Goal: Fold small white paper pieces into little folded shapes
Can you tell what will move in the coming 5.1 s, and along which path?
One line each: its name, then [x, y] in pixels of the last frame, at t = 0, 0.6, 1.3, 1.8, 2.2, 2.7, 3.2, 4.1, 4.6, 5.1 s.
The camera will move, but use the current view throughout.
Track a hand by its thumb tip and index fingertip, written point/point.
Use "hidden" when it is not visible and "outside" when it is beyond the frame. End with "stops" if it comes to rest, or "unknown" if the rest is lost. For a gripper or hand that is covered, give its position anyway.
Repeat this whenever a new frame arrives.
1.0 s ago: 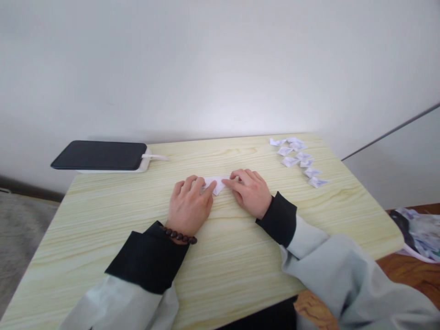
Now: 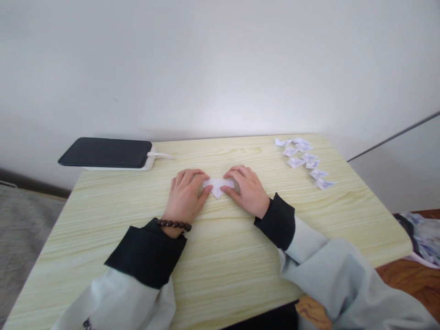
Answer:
small white folded paper: [218, 186] [221, 193] [222, 197] [223, 195] [223, 196] [220, 198] [218, 200] [219, 187] stops
left hand: [210, 187]/[209, 179] [218, 193]/[216, 192] [217, 196]/[217, 195] [211, 195]/[214, 195] [215, 200]/[218, 196] [215, 195]/[215, 198] [213, 194]/[213, 198] [209, 189]/[214, 189] stops
right hand: [222, 188]/[224, 179] [223, 193]/[224, 192] [223, 196]/[224, 199] [228, 195]/[228, 196] [225, 196]/[225, 197] [229, 196]/[230, 200] [234, 197]/[227, 201] [231, 189]/[226, 189] [229, 186]/[228, 188] [229, 186]/[224, 185]

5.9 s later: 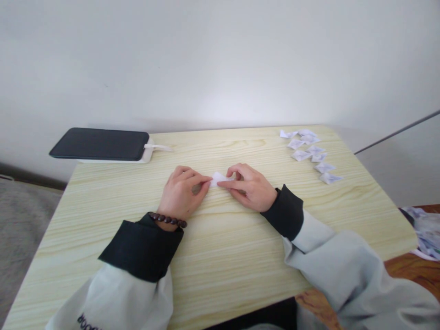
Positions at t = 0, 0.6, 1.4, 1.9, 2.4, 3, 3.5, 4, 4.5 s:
left hand: [210, 183]/[212, 181] [208, 186]/[219, 187] [206, 187]/[213, 189] [198, 187]/[204, 192] [204, 189]/[218, 187] [203, 189]/[216, 187] [212, 183]/[215, 184] [211, 176]/[211, 173] [217, 177]/[216, 172]
right hand: [230, 188]/[218, 186] [231, 189]/[225, 188] [232, 187]/[225, 188] [232, 187]/[227, 188] [231, 190]/[223, 188] [242, 188]/[232, 190] [230, 183]/[227, 177] [226, 174]/[225, 174] [222, 178]/[226, 177]

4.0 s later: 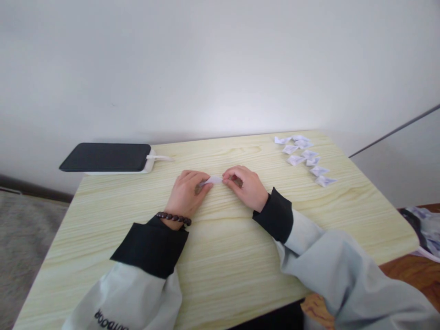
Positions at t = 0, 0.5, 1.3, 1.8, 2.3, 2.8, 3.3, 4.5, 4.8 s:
small white folded paper: [215, 181] [214, 182] [213, 180] [217, 180] [217, 179] [217, 179] [214, 181] [207, 197] [211, 193]
left hand: [210, 183]/[210, 181] [215, 185]/[214, 179] [210, 183]/[210, 179] [212, 184]/[213, 183] [211, 183]/[213, 182] [211, 183]/[214, 181] [214, 186]/[212, 179] [215, 190]/[215, 197] [216, 188]/[216, 192]
right hand: [224, 181]/[224, 181] [220, 185]/[224, 184] [227, 179]/[221, 179] [225, 180]/[222, 183] [225, 180]/[224, 181] [226, 180]/[222, 182] [226, 181]/[223, 174] [222, 197]/[218, 196] [227, 185]/[223, 189]

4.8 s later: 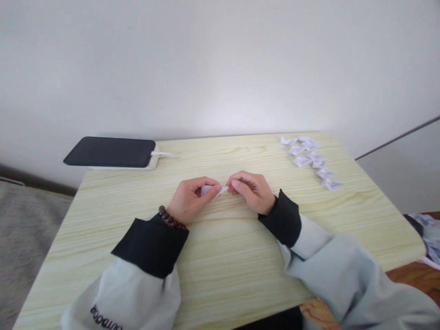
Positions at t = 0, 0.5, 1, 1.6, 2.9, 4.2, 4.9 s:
small white folded paper: [215, 192] [214, 193] [213, 194] [213, 196] [222, 181] stops
left hand: [221, 187]/[221, 191] [222, 189]/[221, 193] [223, 193]/[222, 196] [224, 194]/[223, 197] [218, 183]/[209, 182] [218, 185]/[218, 184] [218, 186]/[217, 186]
right hand: [232, 185]/[228, 189] [228, 191]/[227, 199] [228, 195]/[228, 201] [230, 197]/[228, 201] [232, 186]/[228, 186] [230, 187]/[225, 187] [228, 187]/[224, 188]

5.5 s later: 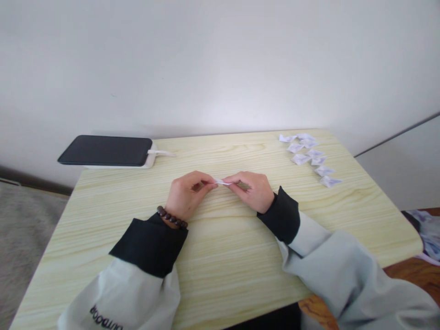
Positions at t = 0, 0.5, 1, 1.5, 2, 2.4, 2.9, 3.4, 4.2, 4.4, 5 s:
left hand: [216, 185]/[215, 185] [217, 183]/[213, 182] [218, 183]/[217, 184] [219, 185]/[212, 186] [219, 184]/[215, 186] [217, 183]/[217, 185] [219, 187]/[219, 189] [219, 185]/[217, 188] [215, 182]/[215, 188] [215, 183]/[217, 190] [219, 186]/[219, 194]
right hand: [227, 184]/[223, 186] [225, 184]/[223, 184] [225, 185]/[224, 185] [225, 185]/[227, 184] [225, 185]/[227, 183] [227, 183]/[226, 182] [226, 185]/[225, 185] [225, 187]/[224, 182] [232, 175]/[227, 182] [231, 177]/[226, 182] [227, 183]/[223, 185]

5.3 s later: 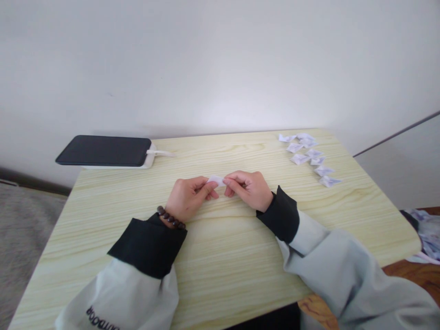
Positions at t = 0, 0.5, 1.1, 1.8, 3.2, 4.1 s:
left hand: [219, 184]/[217, 195] [222, 190]/[218, 171] [222, 190]/[217, 172] [221, 189]/[218, 168] [212, 185]/[218, 171] [206, 181]/[207, 173]
right hand: [225, 183]/[223, 188] [227, 186]/[228, 175] [226, 188]/[224, 190] [228, 189]/[229, 193] [217, 185]/[219, 187] [215, 181]/[221, 188]

